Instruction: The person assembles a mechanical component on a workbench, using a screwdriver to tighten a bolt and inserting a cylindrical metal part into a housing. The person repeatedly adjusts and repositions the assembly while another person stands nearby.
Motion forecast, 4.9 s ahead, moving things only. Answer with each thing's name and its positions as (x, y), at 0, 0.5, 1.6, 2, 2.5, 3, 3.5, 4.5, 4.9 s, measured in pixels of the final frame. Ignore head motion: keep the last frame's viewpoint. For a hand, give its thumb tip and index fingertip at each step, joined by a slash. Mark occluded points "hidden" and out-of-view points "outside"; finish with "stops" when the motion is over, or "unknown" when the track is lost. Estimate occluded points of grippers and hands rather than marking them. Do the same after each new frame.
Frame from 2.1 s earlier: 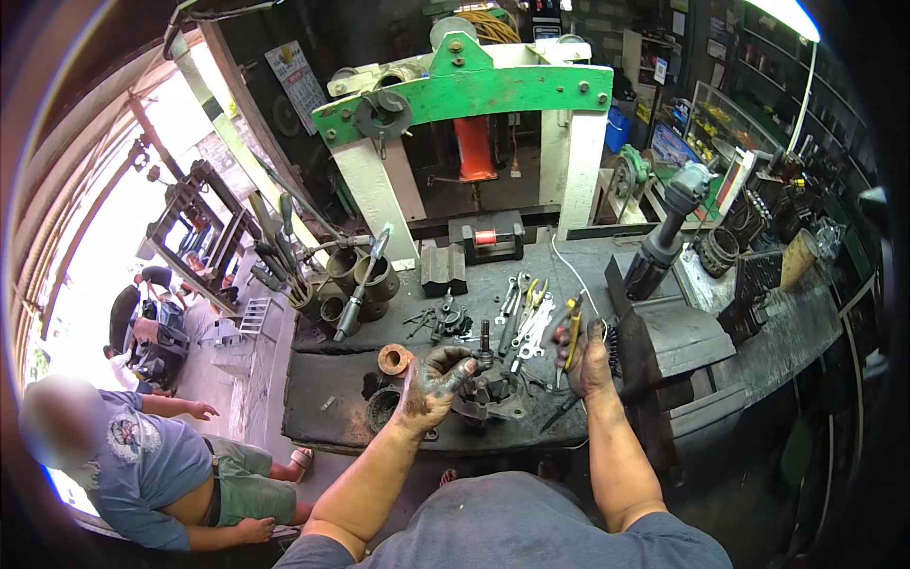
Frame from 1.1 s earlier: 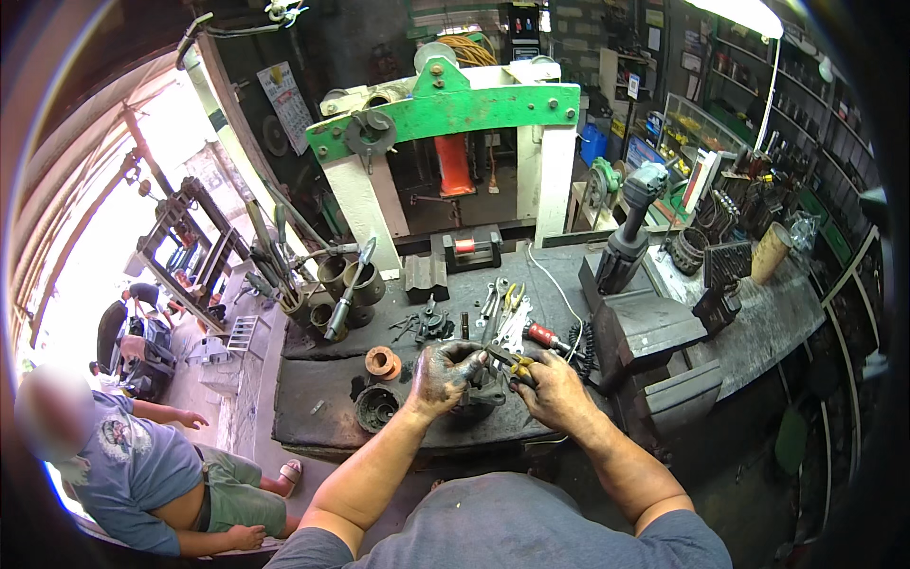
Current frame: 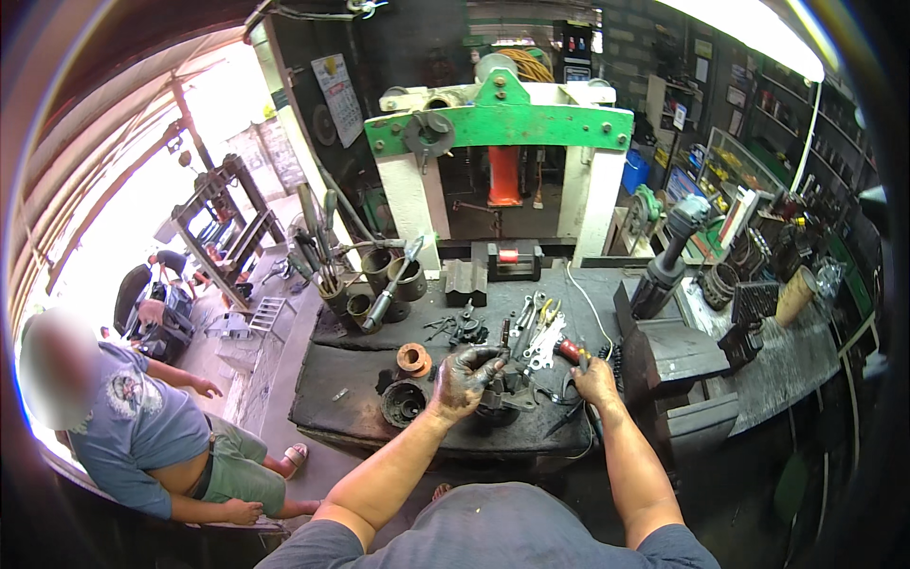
left hand: (500, 363)/(501, 351) (498, 373)/(497, 360) (494, 385)/(493, 368) (368, 266)/(366, 251) (355, 249)/(352, 251) (355, 248)/(354, 248) (350, 243)/(350, 242) (353, 248)/(351, 249) (353, 248)/(351, 249)
right hand: (572, 371)/(586, 365) (498, 367)/(496, 351) (501, 374)/(511, 369) (509, 378)/(509, 359) (550, 416)/(558, 399) (538, 413)/(545, 396) (530, 410)/(536, 388) (540, 446)/(554, 426) (541, 447)/(555, 427)

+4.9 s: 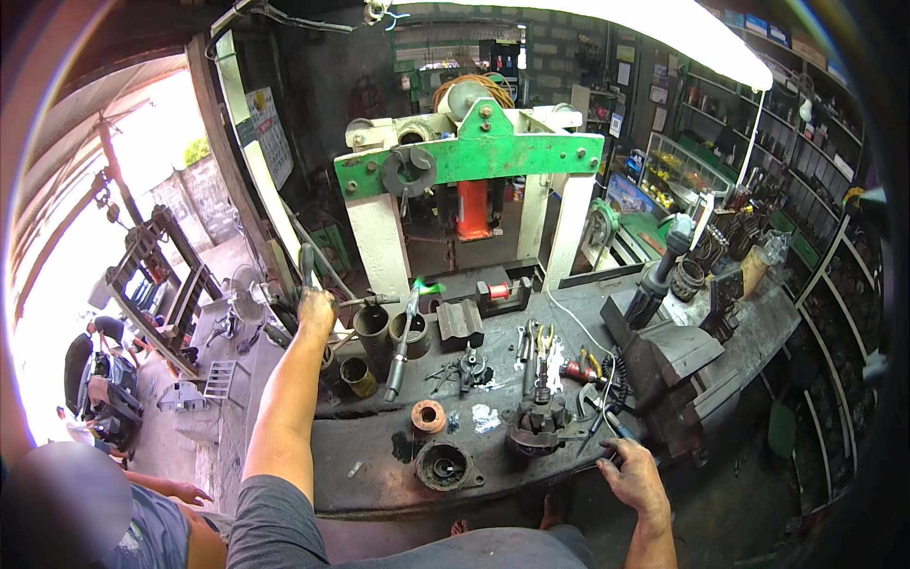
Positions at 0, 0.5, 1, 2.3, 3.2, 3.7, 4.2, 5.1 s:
left hand: (326, 305)/(323, 307) (327, 305)/(324, 306) (356, 307)/(353, 297) (540, 417)/(538, 407) (540, 410)/(537, 400) (544, 411)/(542, 399) (528, 420)/(525, 412) (531, 418)/(529, 408)
right hand: (600, 465)/(606, 444) (599, 466)/(605, 445) (597, 453)/(600, 431) (544, 409)/(544, 402) (554, 394)/(549, 386) (555, 393)/(551, 388) (538, 394)/(537, 385) (538, 398)/(536, 390)

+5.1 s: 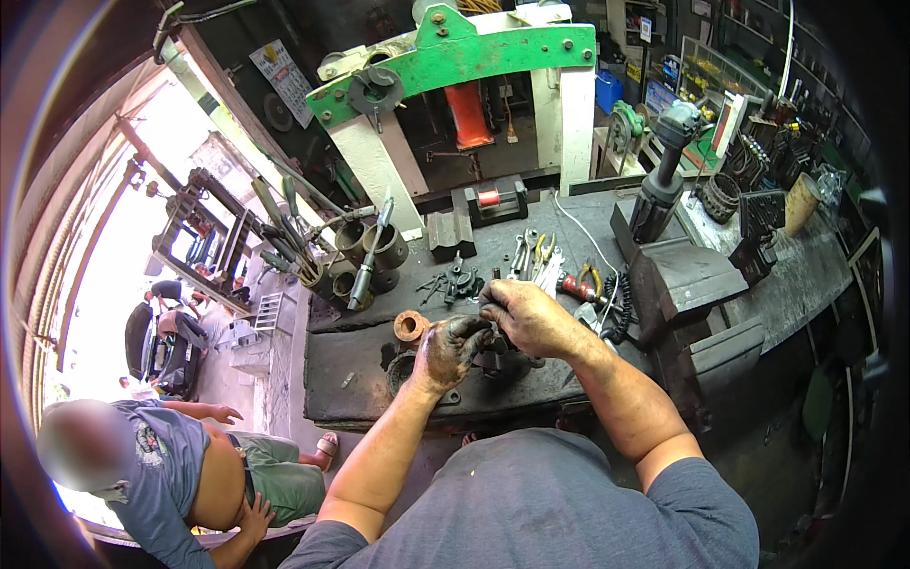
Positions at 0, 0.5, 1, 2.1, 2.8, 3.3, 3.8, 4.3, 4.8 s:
dark metal housing with shaft: (503, 357) (503, 357) (503, 357) (503, 357) (503, 357) (501, 343) (500, 348) (504, 341) (491, 341)
left hand: (486, 334)/(487, 323) (484, 336)/(484, 326) (492, 341)/(490, 328) (485, 347)/(478, 322) (476, 387)/(465, 371) (473, 401)/(458, 380) (498, 386)/(471, 350) (508, 368)/(484, 337) (499, 370)/(473, 344)
right hand: (482, 312)/(485, 303) (488, 328)/(482, 315) (491, 316)/(496, 308) (503, 311)/(498, 306) (541, 325)/(542, 302) (535, 383)/(540, 360) (534, 382)/(540, 360) (536, 373)/(548, 359) (527, 367)/(528, 351)

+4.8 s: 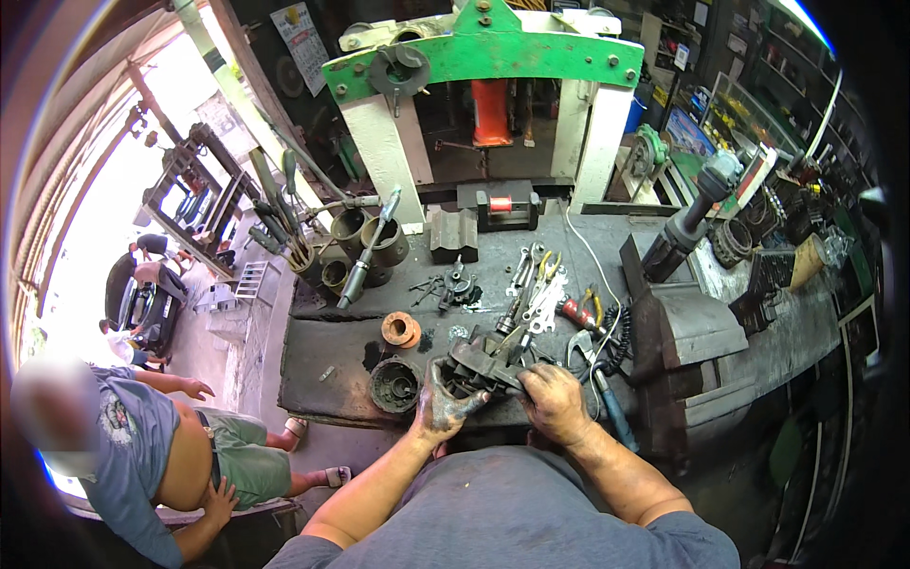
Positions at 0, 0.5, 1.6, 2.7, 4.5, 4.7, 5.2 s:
left hand: (490, 393)/(465, 361) (508, 401)/(473, 374) (500, 404)/(468, 367) (474, 389)/(477, 371) (418, 487)/(414, 489) (421, 498)/(418, 502) (421, 495)/(421, 501)
right hand: (519, 394)/(523, 379) (533, 398)/(527, 384) (521, 346)/(521, 343) (523, 338)/(525, 334) (525, 315)/(521, 310) stops

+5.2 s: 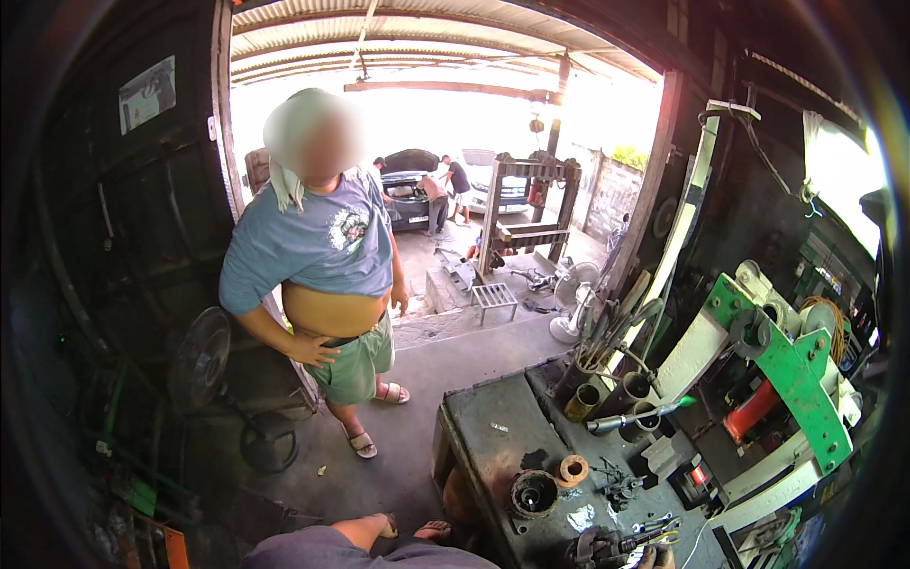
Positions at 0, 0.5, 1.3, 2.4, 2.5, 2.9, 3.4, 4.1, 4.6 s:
left hand: (394, 532)/(385, 532) (378, 526)/(387, 519) (378, 523)/(372, 525) (374, 519)/(368, 511) (373, 520)/(367, 513) (380, 523)/(374, 516) (431, 525)/(432, 527) (554, 557)/(604, 539) (552, 555)/(602, 539)
right hand: (650, 549)/(651, 542) (650, 550)/(649, 547) (638, 558)/(637, 560) stops

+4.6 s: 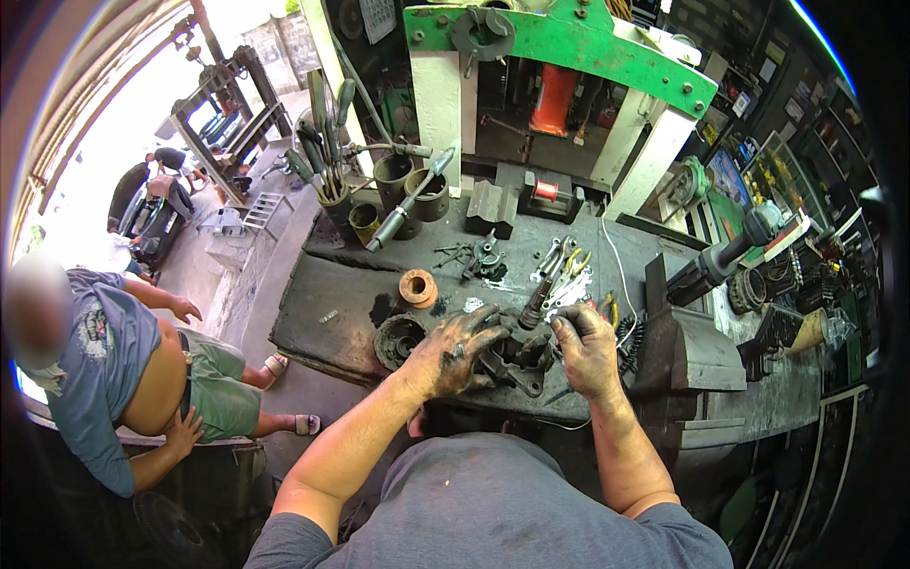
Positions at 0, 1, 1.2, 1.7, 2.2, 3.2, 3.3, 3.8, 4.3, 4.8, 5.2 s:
right hand: (555, 321)/(555, 320) (555, 321)/(554, 319) (557, 323)/(559, 321) (569, 305)/(564, 303) (569, 304)/(563, 297) (568, 306)/(562, 294) (569, 307)/(563, 297) (556, 321)/(557, 317) stops

